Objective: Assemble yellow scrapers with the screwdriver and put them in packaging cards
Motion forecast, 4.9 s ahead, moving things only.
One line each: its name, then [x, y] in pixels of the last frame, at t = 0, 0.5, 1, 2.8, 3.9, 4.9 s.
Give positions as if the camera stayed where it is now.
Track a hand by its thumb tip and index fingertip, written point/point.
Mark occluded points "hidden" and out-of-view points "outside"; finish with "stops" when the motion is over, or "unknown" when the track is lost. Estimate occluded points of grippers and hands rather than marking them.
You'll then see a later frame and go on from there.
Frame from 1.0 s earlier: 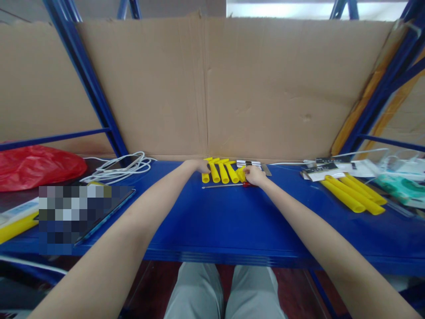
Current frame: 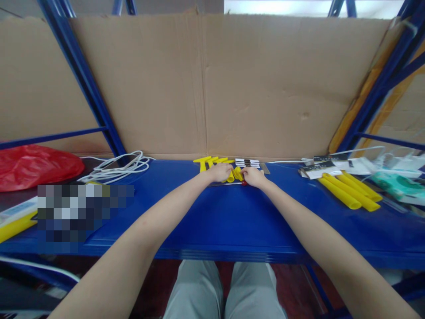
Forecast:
assembled yellow scraper: [339, 191] [339, 191] [339, 191] [340, 189] [249, 168] [242, 161]
black and white packaging card: [320, 171] [320, 171] [320, 171] [320, 171] [242, 166] [239, 168]
left hand: [231, 169]/[233, 172] [232, 171]/[232, 175] [234, 174]/[234, 174] [193, 167]/[197, 168] [232, 186]/[233, 166] [238, 181]/[243, 169]
right hand: [245, 174]/[239, 175] [245, 173]/[238, 174] [245, 177]/[237, 175] [327, 175]/[331, 175] [253, 170]/[250, 159] [245, 170]/[250, 151]

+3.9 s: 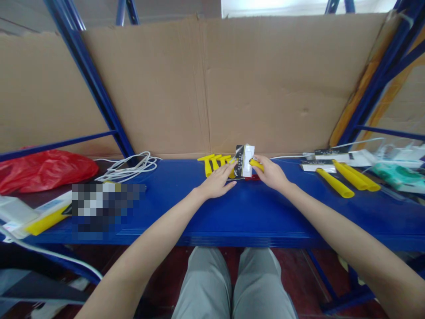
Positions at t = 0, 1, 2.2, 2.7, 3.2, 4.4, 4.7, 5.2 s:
assembled yellow scraper: [251, 163] [244, 157] [231, 166] [218, 167] [218, 170] [214, 170] [203, 164] [204, 170]
black and white packaging card: [244, 161] [242, 163] [235, 163] [228, 173] [228, 176] [220, 181] [220, 189] [257, 162]
left hand: [235, 181]/[236, 162] [241, 176]/[245, 165] [214, 151]/[226, 151] [214, 156]/[211, 153] [216, 160]/[213, 156] [220, 163]/[215, 155] [203, 154]/[199, 151] [207, 161]/[198, 154]
right hand: [255, 165]/[252, 155] [247, 166]/[252, 148] [247, 164]/[244, 167] [241, 175]/[240, 180] [240, 176]/[240, 181] [232, 182]/[227, 184] [230, 184]/[229, 186] [266, 158]/[268, 157]

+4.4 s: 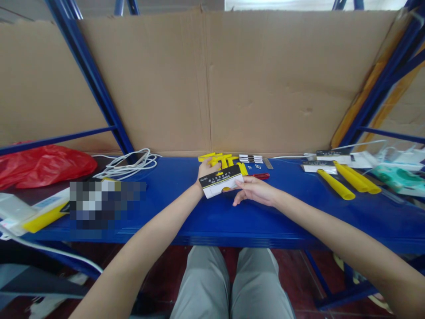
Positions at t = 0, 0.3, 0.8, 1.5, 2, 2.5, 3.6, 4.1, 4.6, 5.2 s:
assembled yellow scraper: [216, 170] [204, 163] [206, 169] [209, 173] [215, 178] [211, 177] [195, 178] [196, 179] stops
black and white packaging card: [222, 181] [221, 189] [258, 162] [249, 154] stops
red-handled screwdriver: [252, 176] [252, 176] [252, 176] [252, 176] [252, 176] [252, 176] [247, 169] [250, 166] [249, 167] [247, 165]
left hand: [221, 162]/[216, 154] [204, 153]/[200, 149] [208, 159]/[199, 152] [212, 162]/[204, 155] [221, 165]/[209, 153] [219, 161]/[212, 155] [206, 167]/[206, 165] [207, 170]/[208, 168] [208, 170]/[208, 169] [208, 168]/[209, 164]
right hand: [234, 182]/[228, 184] [231, 184]/[230, 186] [267, 158]/[270, 158] [256, 149]/[256, 148] [251, 155]/[251, 154] [259, 160]/[254, 160] [253, 171]/[253, 172] [256, 170]/[256, 171] [257, 171]/[256, 171] [255, 166]/[253, 167]

